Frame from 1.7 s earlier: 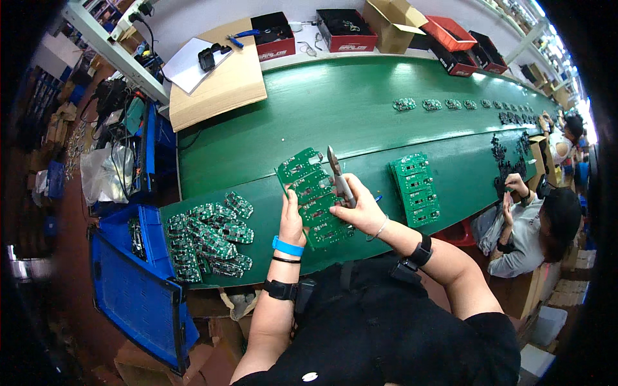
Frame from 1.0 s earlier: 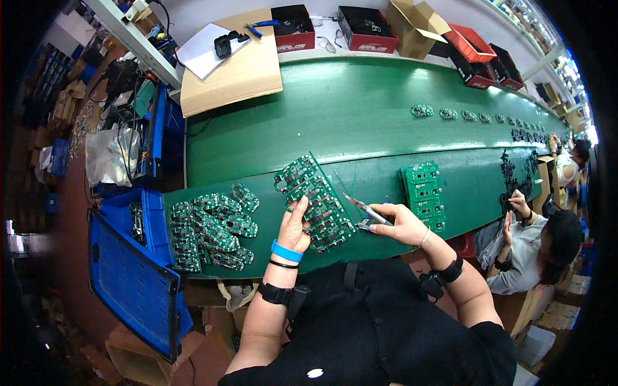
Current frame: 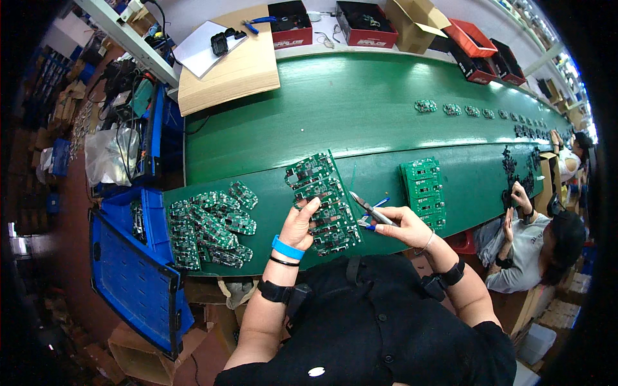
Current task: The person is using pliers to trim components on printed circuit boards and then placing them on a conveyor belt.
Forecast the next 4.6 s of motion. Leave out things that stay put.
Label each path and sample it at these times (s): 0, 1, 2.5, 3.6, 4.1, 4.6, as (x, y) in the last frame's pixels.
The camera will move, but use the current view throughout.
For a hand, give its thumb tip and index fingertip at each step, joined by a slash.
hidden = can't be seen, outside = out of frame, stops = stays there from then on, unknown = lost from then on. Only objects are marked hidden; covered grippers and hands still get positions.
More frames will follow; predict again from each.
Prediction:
gray-handled pliers: (373, 212) (370, 216) (381, 197) (356, 235) (326, 237) (334, 237)
small green circuit board: hidden hidden (304, 245) (310, 232) (277, 236) (316, 216)
left hand: (317, 198)/(323, 190) (320, 204)/(333, 198) (300, 240)/(319, 229) (302, 228)/(310, 218) (274, 235)/(275, 218) (310, 216)/(315, 197)
right hand: (376, 228)/(368, 217) (380, 230)/(369, 229) (387, 209)/(377, 210) (369, 238)/(356, 244) (347, 248)/(333, 224) (346, 197)/(343, 182)

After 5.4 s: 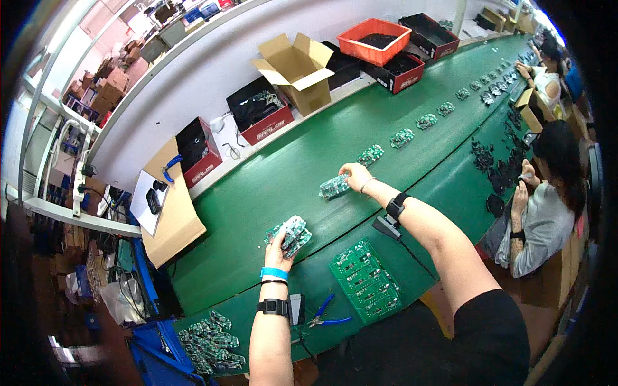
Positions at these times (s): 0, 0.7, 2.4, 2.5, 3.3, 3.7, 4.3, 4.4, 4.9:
small green circuit board: (291, 235) (279, 236) (239, 244) (243, 241) stops
small green circuit board: (334, 187) (346, 173) stops
small green circuit board: hidden (294, 212) (313, 195) stops
black plastic mouse base: hidden hidden hidden hidden (468, 188) (446, 129) (456, 121) stops
left hand: (282, 230)/(283, 228) (261, 228)/(271, 227) (268, 240)/(260, 233) (270, 244)/(263, 237) (291, 270)/(289, 266) (288, 276)/(286, 272) (288, 276)/(284, 270) (290, 273)/(286, 267) (288, 281)/(282, 276)
right hand: (345, 179)/(340, 175) (306, 206)/(300, 200) (435, 248)/(435, 249) (439, 245)/(439, 246) (459, 204)/(459, 204) (440, 142)/(439, 141) (450, 199)/(449, 200) (461, 201)/(461, 199) (476, 182)/(484, 169)

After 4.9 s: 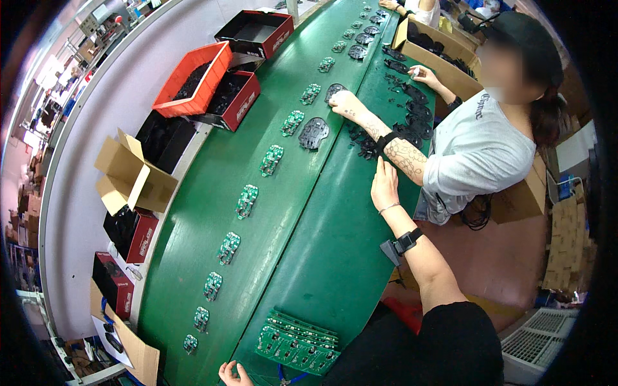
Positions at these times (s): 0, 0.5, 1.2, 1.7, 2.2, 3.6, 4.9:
black plastic mouse base: hidden (413, 142) (406, 137) (305, 169) (298, 167) stops
black plastic mouse base: hidden hidden hidden hidden (380, 201) (274, 209) (252, 257)
left hand: (240, 366)/(233, 363) (241, 363)/(234, 360) (243, 363)/(236, 360) (240, 364)/(235, 361) (241, 370)/(237, 368) (332, 263)/(332, 248) (257, 371)/(256, 367)
right hand: (376, 175)/(380, 156) (395, 137)/(397, 133) (395, 139)/(398, 139) (309, 192)/(307, 191) (335, 228)/(334, 224) (291, 221)/(295, 214) (278, 298)/(282, 291)

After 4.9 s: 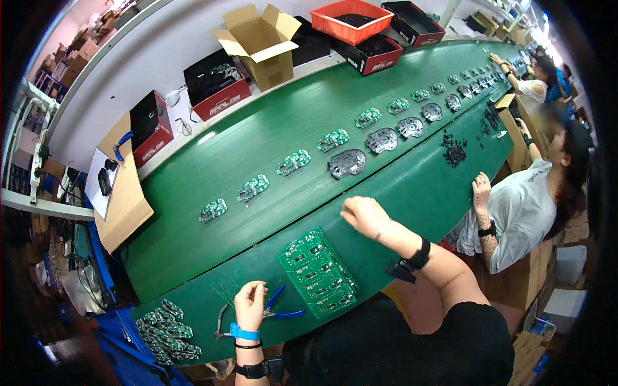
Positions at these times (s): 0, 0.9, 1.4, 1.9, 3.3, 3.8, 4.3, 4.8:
blue-handled flush cutters: (275, 308) (275, 308) (275, 308) (275, 308) (271, 304) (201, 328) (186, 327) (189, 324)
stack of green circuit board panels: (318, 273) (316, 269) (307, 267) stops
green circuit board panel: hidden (298, 282) (224, 317) (231, 317) (194, 325) (200, 331) stops
black plastic mouse base: (381, 140) (381, 140) (381, 140) (379, 139) (144, 355) stops
left hand: (263, 286)/(263, 282) (281, 299)/(288, 276) (196, 313)/(210, 300) (202, 316)/(215, 301) (169, 326)/(183, 311) (179, 328)/(192, 313) stops
right hand: (341, 215)/(347, 210) (301, 318)/(323, 268) (351, 248)/(348, 243) (392, 148)/(383, 130) (292, 300)/(273, 286) (225, 330)/(206, 311) (214, 329)/(190, 310) (216, 327)/(193, 308)

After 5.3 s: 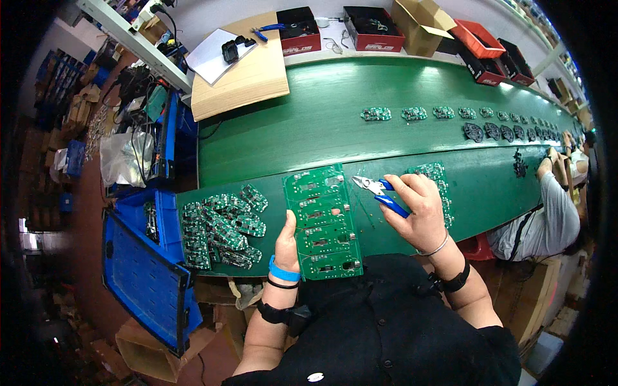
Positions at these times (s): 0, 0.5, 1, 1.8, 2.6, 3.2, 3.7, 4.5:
blue-handled flush cutters: (380, 190) (369, 205) (359, 206) (357, 203) (364, 200) (358, 223) (350, 214) (349, 213)
green circuit board panel: (323, 223) (319, 218) (329, 207) (329, 206) (315, 213) (313, 196) stops
left hand: (294, 209)/(324, 199) (283, 200)/(324, 188) (300, 197)/(329, 188) (301, 194)/(329, 186) (282, 197)/(320, 185) (279, 183)/(317, 171) (284, 184)/(316, 173) (285, 181)/(316, 169)
right hand: (386, 207)/(389, 179) (382, 219)/(382, 191) (375, 221)/(373, 187) (373, 218)/(371, 185) (376, 214)/(375, 187) (374, 236)/(368, 203) (367, 229)/(363, 195) (368, 228)/(362, 194)

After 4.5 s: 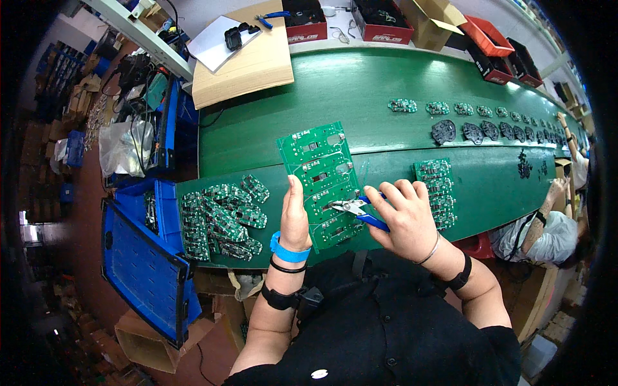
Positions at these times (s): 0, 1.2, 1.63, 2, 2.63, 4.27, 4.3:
blue-handled flush cutters: (357, 208) (357, 207) (376, 190) (369, 191) (369, 221) (366, 193) (365, 193)
green circuit board panel: (322, 187) (318, 184) (317, 201) (319, 198) (322, 176) (316, 204) (317, 204)
left hand: (291, 174)/(323, 162) (286, 172)/(321, 159) (285, 184)/(320, 170) (285, 183)/(317, 168) (285, 161)/(324, 150) (287, 186)/(323, 175) (287, 186)/(323, 174)
right hand: (376, 225)/(371, 189) (374, 223)/(371, 191) (386, 205)/(388, 179) (380, 206)/(384, 176) (383, 235)/(380, 203) (376, 207)/(377, 183) (376, 207)/(377, 183)

